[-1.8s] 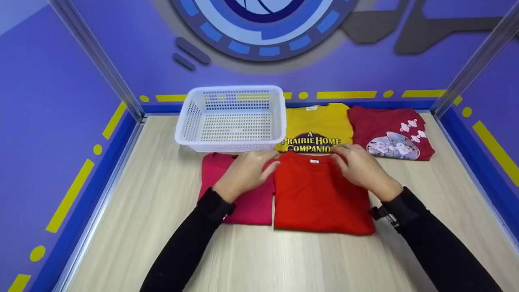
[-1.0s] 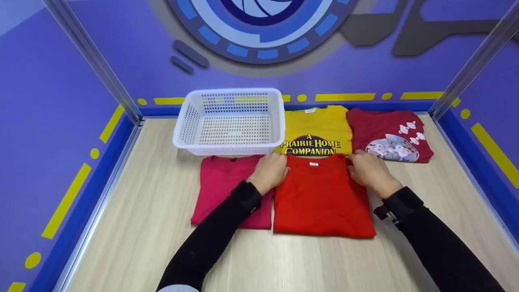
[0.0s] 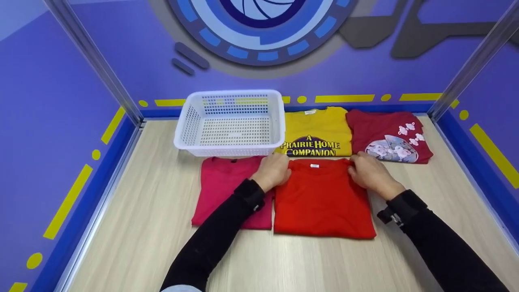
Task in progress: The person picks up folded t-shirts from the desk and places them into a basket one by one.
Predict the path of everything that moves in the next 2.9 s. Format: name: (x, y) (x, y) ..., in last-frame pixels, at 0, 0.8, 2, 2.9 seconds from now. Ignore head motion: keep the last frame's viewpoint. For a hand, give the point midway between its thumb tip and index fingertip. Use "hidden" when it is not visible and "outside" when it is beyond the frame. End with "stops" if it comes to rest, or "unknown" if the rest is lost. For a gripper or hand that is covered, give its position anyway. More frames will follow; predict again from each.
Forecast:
bright red folded t-shirt: (321, 197) (322, 199) (325, 161) (265, 145)
left hand: (288, 173) (290, 170) (284, 150) (228, 126)
right hand: (353, 170) (355, 172) (377, 135) (318, 131)

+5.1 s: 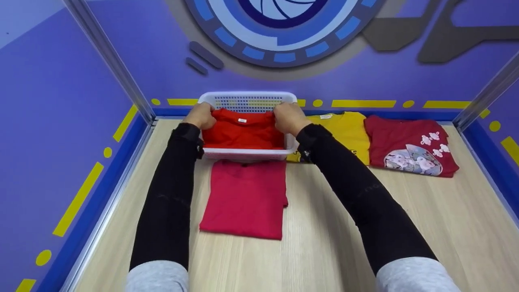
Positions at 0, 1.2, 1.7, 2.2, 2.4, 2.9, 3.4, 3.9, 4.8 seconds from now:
crimson pink folded t-shirt: (245, 198) (245, 198) (245, 198) (245, 198) (245, 198) (245, 198) (244, 198) (251, 202) (298, 207)
left hand: (217, 120) (223, 105) (227, 133) (224, 151) (226, 145) (244, 163) (227, 179) (234, 183) (275, 192)
right hand: (282, 123) (281, 109) (275, 135) (277, 153) (270, 147) (270, 169) (275, 186) (282, 190) (325, 194)

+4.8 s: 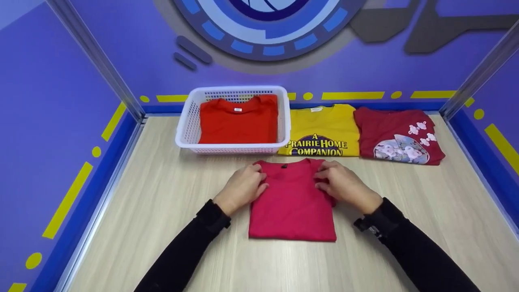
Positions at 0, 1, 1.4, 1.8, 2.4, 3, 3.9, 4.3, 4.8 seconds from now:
crimson pink folded t-shirt: (291, 200) (292, 199) (293, 200) (292, 195) (281, 170) (254, 152) (229, 134) (229, 128) (231, 128)
left hand: (268, 185) (261, 176) (261, 178) (263, 169) (252, 148) (222, 134) (201, 107) (203, 99) (209, 103)
right hand: (317, 185) (320, 169) (320, 170) (325, 164) (321, 146) (297, 133) (268, 111) stops

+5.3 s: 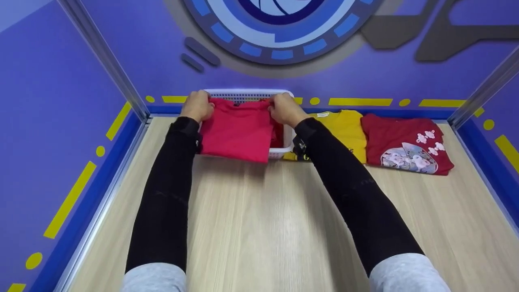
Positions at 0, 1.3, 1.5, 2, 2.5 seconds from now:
left hand: (215, 107) (217, 106) (218, 105) (219, 104) (223, 122)
right hand: (271, 110) (275, 110) (276, 108) (276, 105) (276, 123)

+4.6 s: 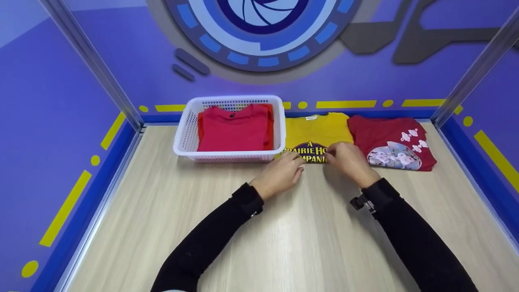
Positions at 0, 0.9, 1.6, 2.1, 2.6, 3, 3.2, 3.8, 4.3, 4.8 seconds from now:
yellow printed folded t-shirt: (316, 138) (316, 138) (314, 140) (311, 146) (309, 158) (308, 173) (306, 179) (302, 192) (294, 197) (292, 197)
left hand: (306, 169) (299, 157) (301, 158) (304, 168) (304, 180) (303, 198) (302, 204) (296, 220) (287, 223) (277, 223)
right hand: (329, 157) (336, 152) (328, 154) (325, 164) (324, 177) (324, 194) (324, 200) (320, 212) (319, 210) (323, 213)

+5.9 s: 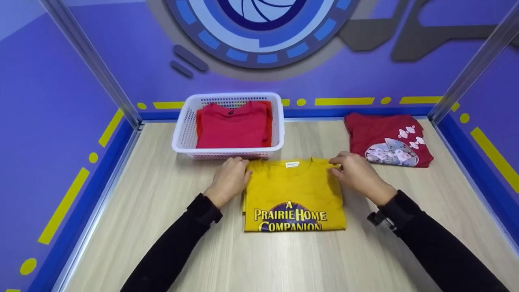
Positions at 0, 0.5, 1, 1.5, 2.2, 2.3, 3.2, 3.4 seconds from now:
yellow printed folded t-shirt: (294, 195) (293, 195) (293, 194) (294, 194) (294, 188) (293, 183) (265, 152) (254, 146)
left hand: (253, 171) (255, 174) (256, 174) (259, 170) (256, 164) (255, 162) (218, 133) (206, 129)
right hand: (332, 170) (328, 173) (326, 168) (326, 167) (336, 160) (337, 158) (320, 130) (306, 126)

